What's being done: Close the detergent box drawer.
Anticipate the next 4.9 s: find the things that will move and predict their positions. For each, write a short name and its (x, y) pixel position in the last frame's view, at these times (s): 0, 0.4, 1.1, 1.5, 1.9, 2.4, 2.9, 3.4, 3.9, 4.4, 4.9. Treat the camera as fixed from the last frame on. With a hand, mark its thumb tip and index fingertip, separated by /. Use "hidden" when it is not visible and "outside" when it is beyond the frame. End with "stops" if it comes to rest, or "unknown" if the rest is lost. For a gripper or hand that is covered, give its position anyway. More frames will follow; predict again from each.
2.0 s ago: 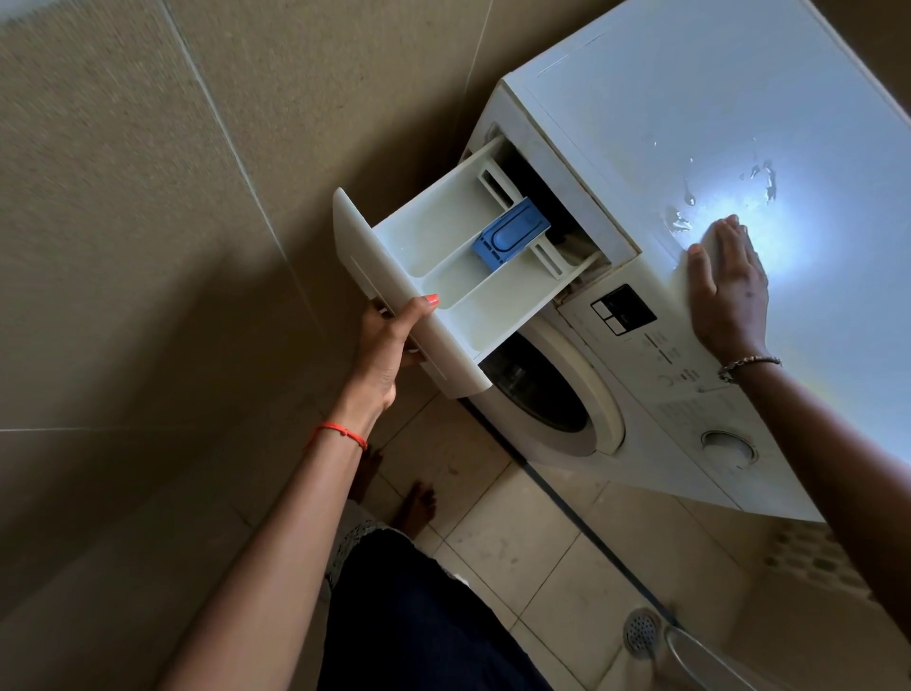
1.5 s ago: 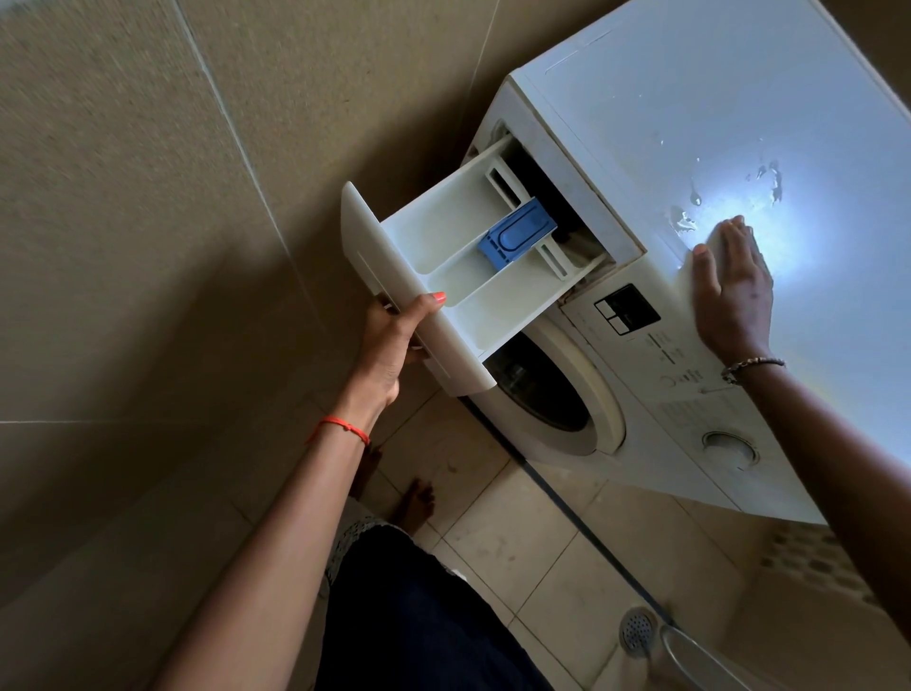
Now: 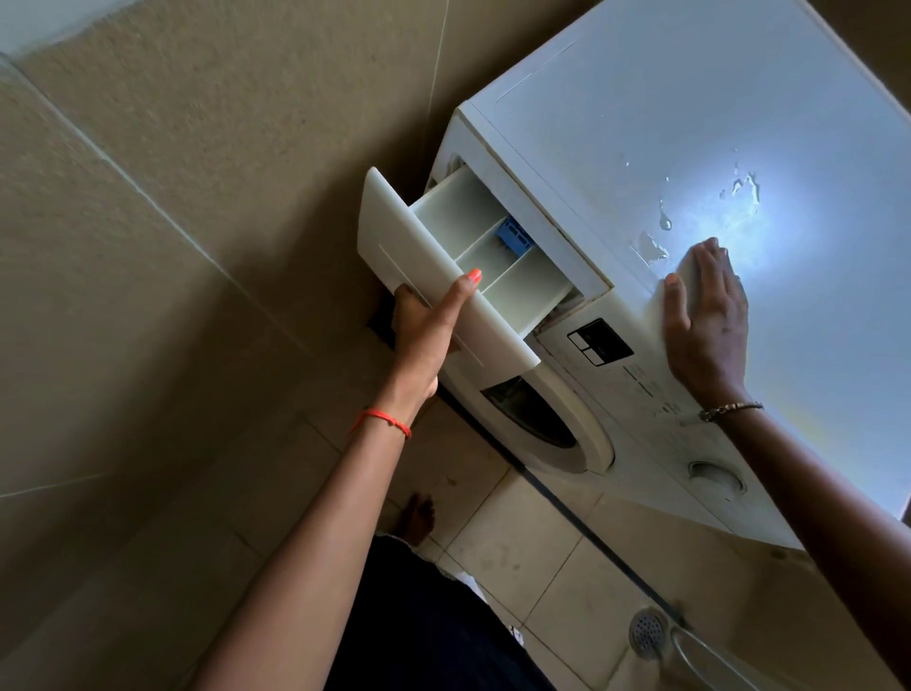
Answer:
white detergent drawer: (464, 271) (506, 233) (530, 220) (522, 229) (467, 270) (444, 295) (492, 261) (534, 217) (537, 216) (506, 240) (450, 288)
left hand: (474, 277)/(440, 274) (535, 228)/(498, 233) (580, 191)/(487, 217) (554, 214)/(493, 221) (472, 281)/(435, 270) (447, 312)/(409, 295) (529, 246)/(466, 246) (586, 197)/(494, 217) (593, 191)/(492, 216) (526, 237)/(476, 233) (450, 302)/(416, 287)
right hand: (675, 276)/(695, 247) (691, 283)/(699, 245) (689, 285)/(698, 244) (689, 286)/(700, 245) (690, 282)/(703, 242) (689, 284)/(705, 245) (692, 285)/(704, 245) stops

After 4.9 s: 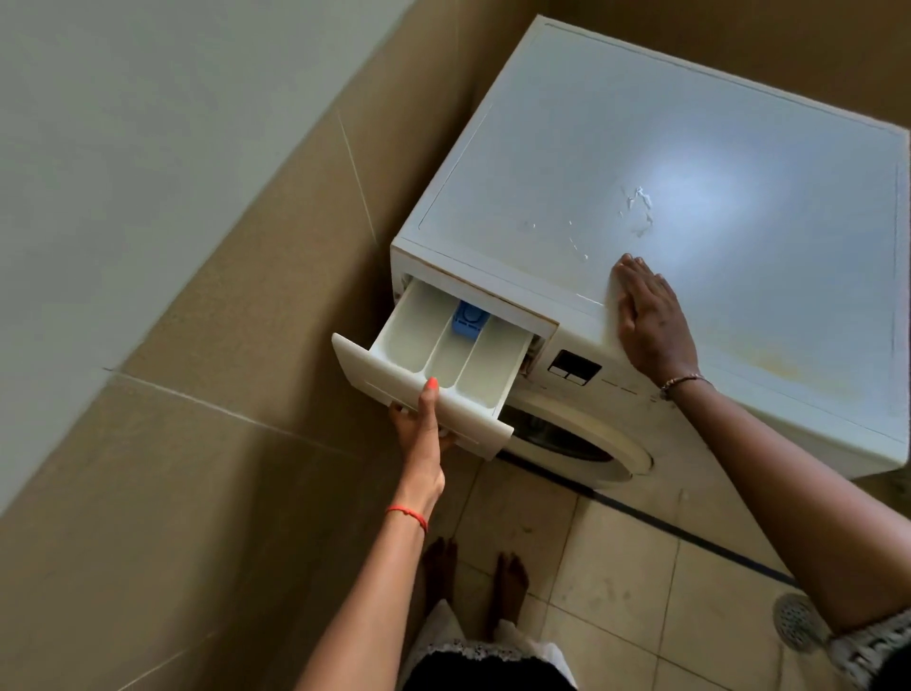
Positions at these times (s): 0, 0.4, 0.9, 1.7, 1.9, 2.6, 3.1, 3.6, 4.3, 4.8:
white detergent drawer: (434, 375) (432, 385) (456, 336) (466, 315) (460, 317) (460, 317) (460, 317) hidden hidden hidden
left hand: (436, 387)/(411, 381) (435, 400)/(409, 391) (473, 328)/(439, 331) (475, 304)/(453, 315) (478, 304)/(455, 316) (612, 238)/(590, 173) (872, 213)/(859, 119) outside outside outside
right hand: (626, 297)/(620, 262) (622, 298)/(619, 263) (623, 297)/(621, 261) (620, 299)/(620, 260) (620, 297)/(621, 260) (664, 253)/(690, 207) (878, 243)/outside outside outside outside

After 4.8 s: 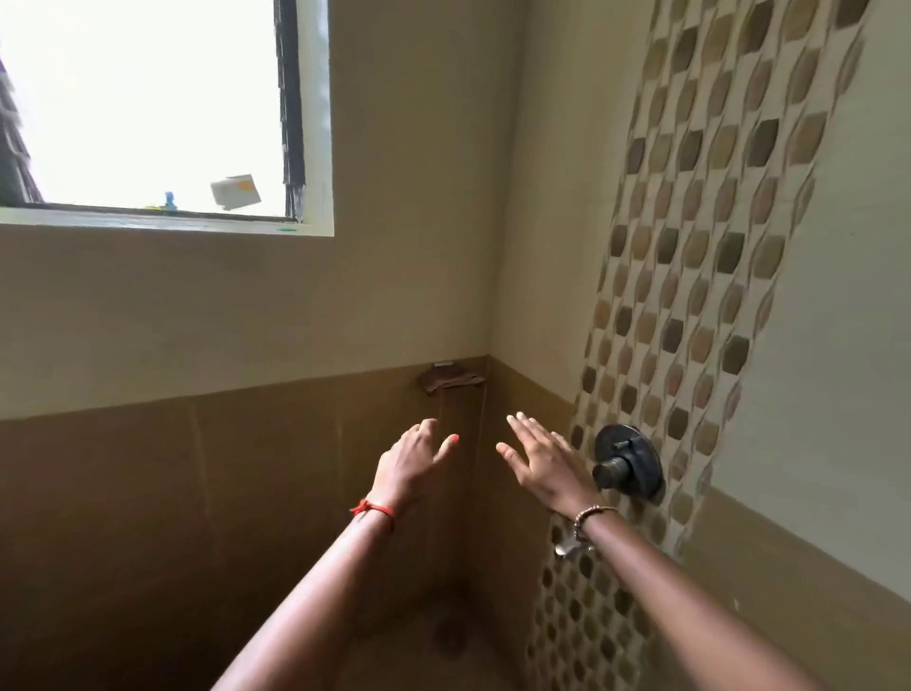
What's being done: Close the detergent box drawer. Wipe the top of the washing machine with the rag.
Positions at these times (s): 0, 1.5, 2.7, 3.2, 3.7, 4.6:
red checkered rag: (451, 380) (449, 381) (440, 450) (438, 604) outside hidden
left hand: (455, 433)/(435, 423) (430, 378)/(434, 382) (400, 454)/(411, 445) (363, 618)/(391, 613) outside unknown
right hand: (500, 443)/(508, 410) (467, 372)/(467, 381) (475, 448)/(470, 435) (493, 584)/(492, 566) outside unknown

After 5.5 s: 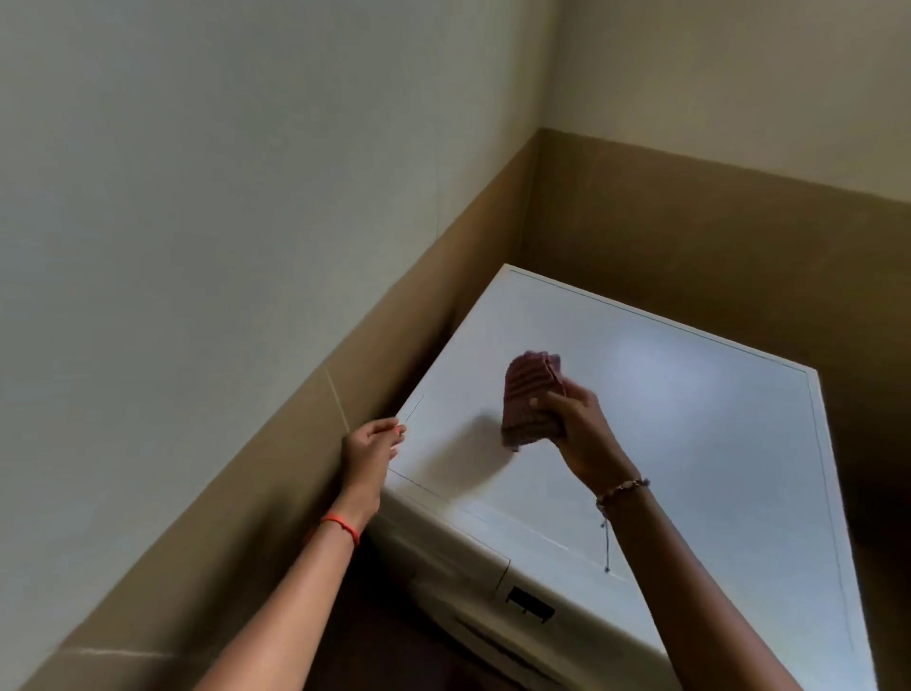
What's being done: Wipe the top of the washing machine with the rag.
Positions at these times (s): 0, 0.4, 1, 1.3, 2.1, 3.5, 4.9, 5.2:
red checkered rag: (531, 399) (424, 418) (420, 470) (515, 464) (485, 365) (522, 343) (553, 326) (631, 339)
left hand: (402, 432)/(402, 424) (365, 420)/(370, 413) (376, 417)/(367, 395) (445, 436)/(425, 384) (460, 456)/(413, 379) (494, 358)/(450, 309) (491, 353)/(467, 305) (492, 353)/(469, 310)
right hand: (536, 406)/(522, 389) (397, 459)/(405, 426) (374, 456)/(385, 414) (484, 442)/(496, 405) (453, 348)/(456, 322) (496, 323)/(498, 301) (535, 302)/(550, 284) (617, 317)/(636, 304)

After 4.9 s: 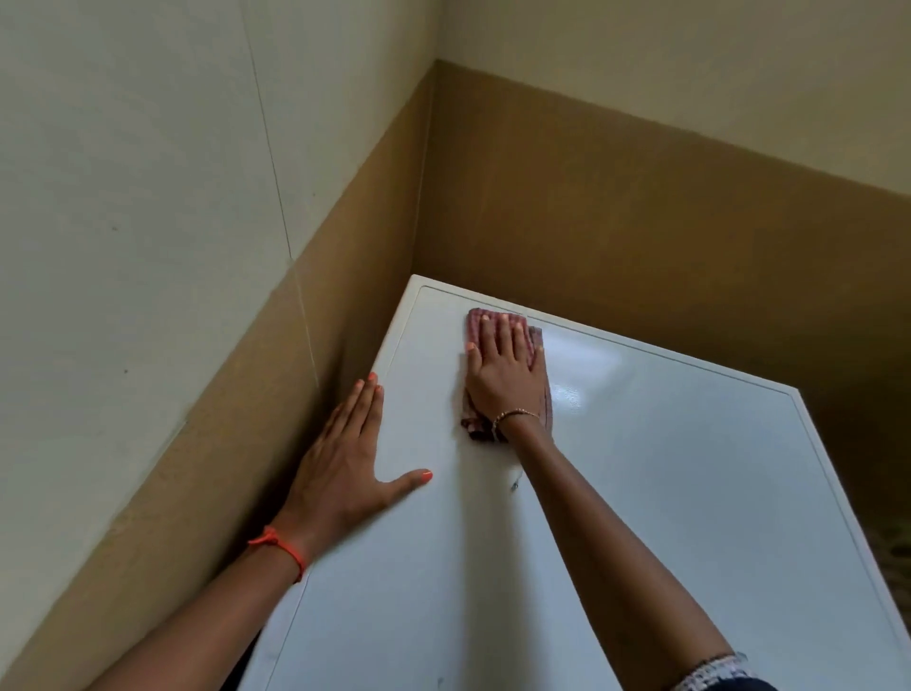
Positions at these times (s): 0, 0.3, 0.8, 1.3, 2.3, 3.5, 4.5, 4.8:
red checkered rag: (505, 375) (609, 380) (567, 441) outside outside outside outside (745, 533)
left hand: (431, 471)/(372, 372) (431, 466)/(376, 374) (436, 467)/(379, 374) (428, 470)/(375, 378) outside/(545, 609) outside/(577, 677) outside/(569, 659) (698, 611)/(626, 465)
right hand: (476, 342)/(492, 309) (589, 351)/(609, 327) (545, 406)/(567, 371) (571, 630)/(614, 575) outside (729, 682)/(737, 611) (850, 624)/(861, 574) (703, 494)/(710, 447)

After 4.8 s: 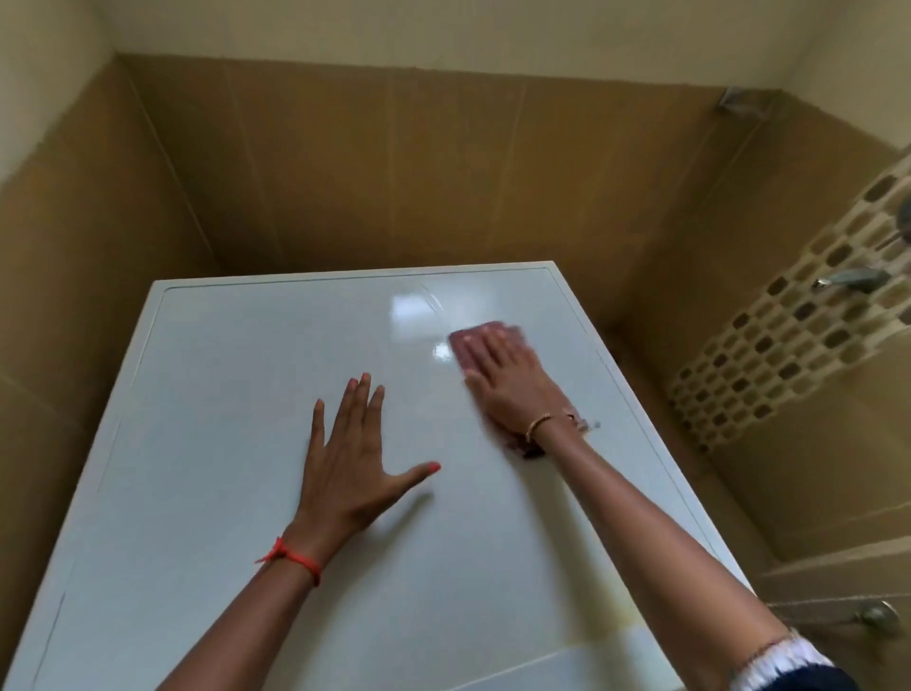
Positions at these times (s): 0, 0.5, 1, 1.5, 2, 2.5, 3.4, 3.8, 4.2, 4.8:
red checkered rag: (512, 388) (538, 328) (469, 353) (511, 299) (549, 289) (674, 500) outside outside outside outside
left hand: (438, 460)/(377, 372) (443, 434)/(384, 359) (442, 431)/(384, 358) (440, 434)/(380, 358) (442, 431)/(386, 372) (445, 433)/(384, 365) outside/(133, 641) outside/(136, 632) outside/(133, 643) outside/(136, 651)
right hand: (471, 371)/(469, 331) (500, 302)/(508, 276) (424, 337)/(416, 302) (485, 277)/(501, 257) (527, 267)/(536, 250) (644, 466)/(650, 418) outside outside outside outside

